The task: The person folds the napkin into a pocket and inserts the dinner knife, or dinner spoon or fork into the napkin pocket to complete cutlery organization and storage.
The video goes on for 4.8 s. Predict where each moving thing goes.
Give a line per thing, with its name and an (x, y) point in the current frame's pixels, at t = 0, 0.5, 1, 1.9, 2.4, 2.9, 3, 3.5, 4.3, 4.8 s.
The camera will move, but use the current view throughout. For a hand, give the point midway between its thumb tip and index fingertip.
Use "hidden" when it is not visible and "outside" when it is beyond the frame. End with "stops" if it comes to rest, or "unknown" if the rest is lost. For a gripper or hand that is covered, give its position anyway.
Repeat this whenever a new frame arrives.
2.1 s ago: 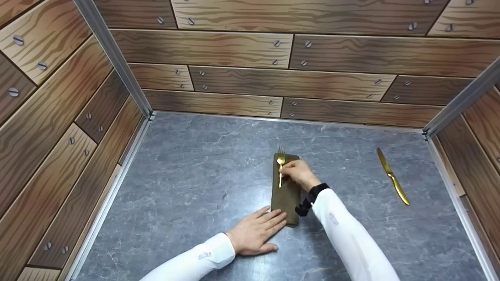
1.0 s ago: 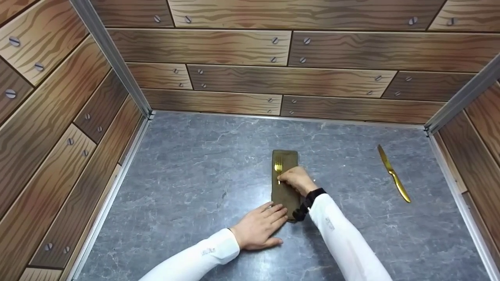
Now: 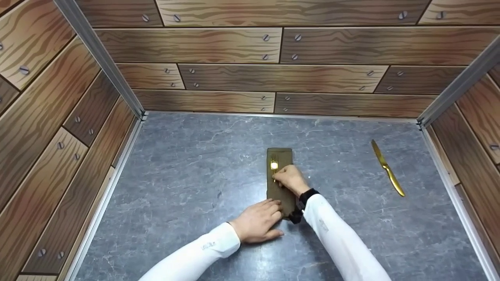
gold dinner knife: (386, 167) (386, 167) (386, 167) (386, 168) (388, 170) (385, 169) (382, 170) (356, 170) (341, 171) (332, 176)
left hand: (287, 226) (289, 223) (289, 222) (330, 209) (352, 226) (350, 225) (348, 224) (339, 218) (331, 215) (330, 217)
right hand: (283, 183) (282, 181) (283, 179) (390, 169) (393, 182) (391, 185) (387, 186) (367, 183) (350, 183) (342, 187)

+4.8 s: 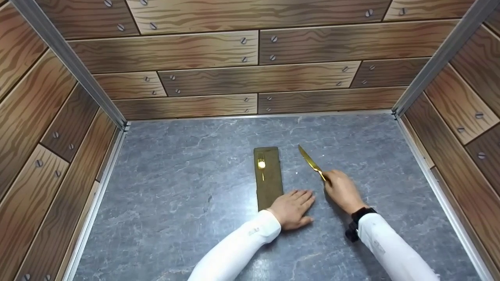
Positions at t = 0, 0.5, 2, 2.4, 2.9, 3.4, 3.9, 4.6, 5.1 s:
gold dinner knife: (318, 169) (319, 170) (289, 154) (283, 158) (278, 157) (284, 143) (280, 141) (272, 160) (271, 170)
left hand: (319, 209) (319, 209) (303, 186) (297, 189) (289, 190) (288, 221) stops
right hand: (328, 179) (328, 178) (296, 161) (290, 162) (285, 161) (290, 146) (285, 145) (279, 162) (280, 173)

